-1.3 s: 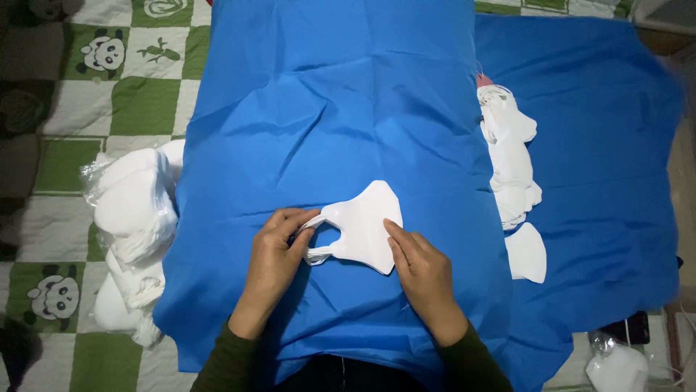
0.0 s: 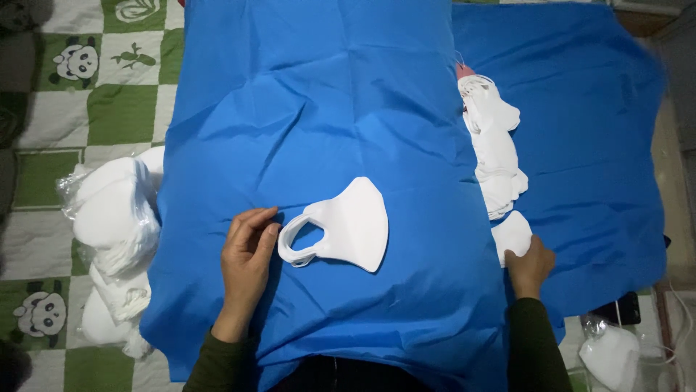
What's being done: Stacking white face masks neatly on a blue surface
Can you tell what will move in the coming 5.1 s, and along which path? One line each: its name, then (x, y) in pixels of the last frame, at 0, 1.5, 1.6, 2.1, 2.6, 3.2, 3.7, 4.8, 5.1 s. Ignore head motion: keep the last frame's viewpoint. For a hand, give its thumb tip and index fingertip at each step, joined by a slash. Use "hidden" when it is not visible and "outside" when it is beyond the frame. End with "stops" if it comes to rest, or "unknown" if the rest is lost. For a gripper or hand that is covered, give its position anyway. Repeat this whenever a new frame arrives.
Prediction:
white face mask: (511, 236) (482, 258) (441, 261) (350, 230) (346, 225) (353, 224) stops
white face mask: hidden hidden (511, 241) (511, 241) (511, 241) (511, 241) (513, 238) (542, 233) (504, 242)
left hand: (273, 226)/(275, 209) (383, 272)/(359, 188) (384, 295)/(371, 200) (300, 236)/(297, 211) (302, 230)/(302, 205) (295, 228)/(283, 196) (273, 223)/(273, 203) (277, 227)/(271, 203) (384, 268)/(369, 207)
right hand: (506, 251)/(533, 237) (503, 300)/(525, 256) (472, 296)/(483, 250) (393, 235)/(393, 203) (380, 231)/(370, 211) (468, 225)/(467, 206) (516, 253)/(538, 244) (569, 252)/(576, 245) (544, 269)/(569, 246)

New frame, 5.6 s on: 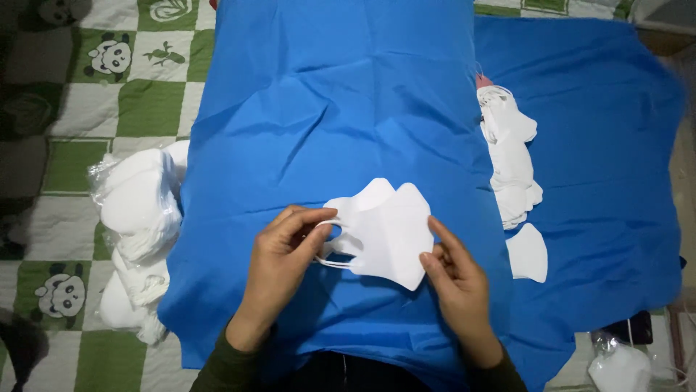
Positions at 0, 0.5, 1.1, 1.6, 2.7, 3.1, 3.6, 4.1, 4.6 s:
white face mask: (391, 236) (369, 224) stops
white face mask: (526, 253) (526, 253) (526, 253) (526, 253) (524, 249) (523, 249) (528, 250) (513, 263) (389, 236)
left hand: (329, 230)/(335, 215) (317, 224)/(318, 206) (316, 227)/(320, 207) (288, 221)/(288, 200) (286, 220)/(290, 205) (287, 221)/(291, 205) (286, 222)/(289, 204) (376, 277)/(363, 197) (321, 234)/(324, 212)
right hand: (421, 260)/(430, 221) (401, 242)/(403, 211) (394, 242)/(385, 218) (535, 253)/(538, 241) (520, 268)/(543, 252) (520, 268)/(543, 252) (545, 259)/(548, 259) (518, 301)/(608, 244) (416, 253)/(427, 208)

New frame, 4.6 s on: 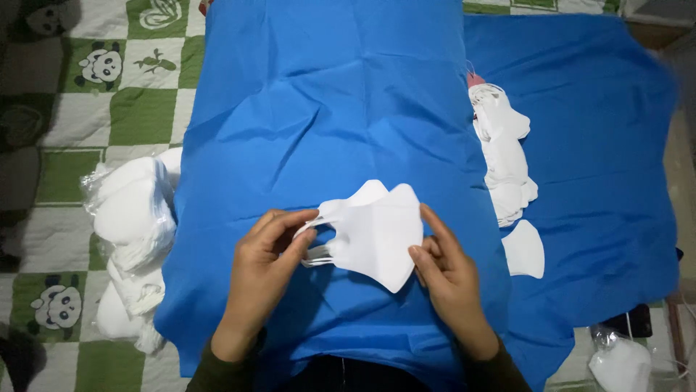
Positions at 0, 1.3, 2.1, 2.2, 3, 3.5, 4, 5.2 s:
white face mask: (380, 237) (364, 226) (366, 225) (366, 225) (366, 225) (366, 225) (366, 225) hidden
white face mask: (523, 249) (523, 249) (522, 246) (522, 246) (524, 244) (488, 260) (385, 231) (367, 224)
left hand: (315, 236)/(317, 214) (314, 229)/(310, 210) (295, 224)/(292, 204) (295, 225)/(293, 204) (292, 225)/(291, 205) (354, 270)/(347, 201) (323, 235)/(325, 210) (317, 230)/(307, 199)
right hand: (412, 253)/(422, 207) (403, 238)/(400, 217) (515, 265)/(545, 254) (516, 264)/(544, 252) (542, 256)/(544, 265) (530, 283)/(564, 247) (412, 251)/(418, 217) (435, 236)/(433, 217)

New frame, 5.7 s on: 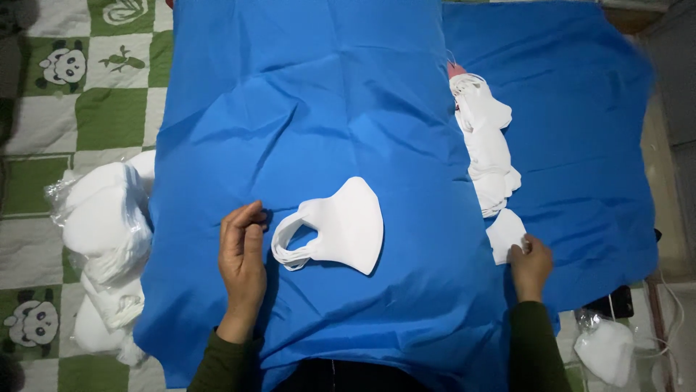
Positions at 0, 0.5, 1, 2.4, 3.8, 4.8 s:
white face mask: (505, 234) (505, 234) (506, 235) (344, 233) (346, 227) (346, 227)
left hand: (255, 223)/(260, 201) (259, 224)/(264, 203) (259, 225)/(263, 204) (296, 232)/(297, 215) (294, 233)/(286, 203) (264, 229)/(266, 210)
right hand: (514, 248)/(525, 237) (506, 247)/(528, 235) (507, 247)/(523, 243) (382, 244)/(386, 216) (427, 235)/(428, 214) (503, 248)/(528, 234)

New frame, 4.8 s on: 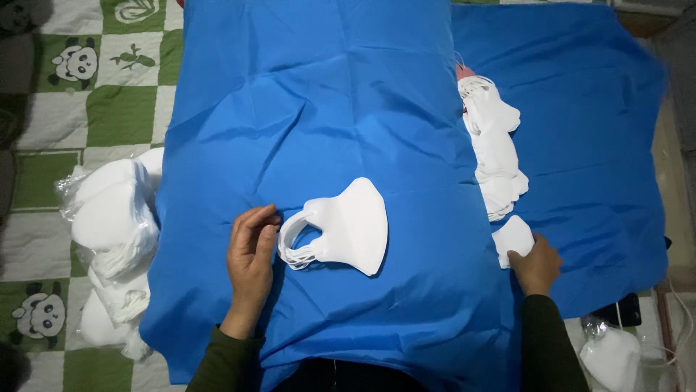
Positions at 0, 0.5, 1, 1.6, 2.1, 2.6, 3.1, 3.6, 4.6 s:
white face mask: (512, 240) (516, 241) (554, 217) (372, 236) (355, 227) stops
white face mask: hidden hidden (515, 244) (515, 244) (515, 244) (515, 244) (515, 244) (511, 241) (532, 223)
left hand: (271, 226)/(273, 206) (273, 228)/(273, 207) (281, 239)/(270, 206) (307, 234)/(309, 215) (300, 229)/(301, 208) (299, 231)/(303, 208) (294, 231)/(278, 192) (267, 224)/(268, 202) (264, 228)/(262, 203)
right hand: (510, 251)/(535, 237) (534, 251)/(539, 251) (576, 249)/(585, 244) (408, 248)/(420, 206) (393, 236)/(392, 206) (385, 235)/(374, 214) (474, 224)/(474, 206) (514, 253)/(539, 242) (551, 236)/(562, 230)

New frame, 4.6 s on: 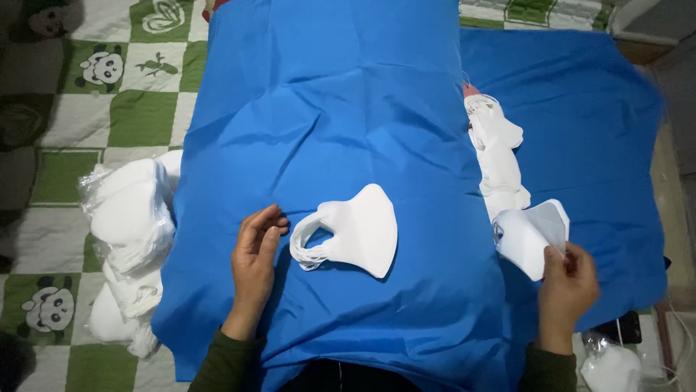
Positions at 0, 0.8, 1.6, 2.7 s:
white face mask: (533, 237) (550, 231) (362, 229) (357, 229)
left hand: (276, 231)/(276, 207) (307, 237)/(293, 199) (321, 226)/(329, 208) (347, 236)/(333, 192)
right hand: (551, 251)/(563, 246) (567, 247)/(575, 245) (397, 239)/(405, 205) (377, 241)/(403, 192)

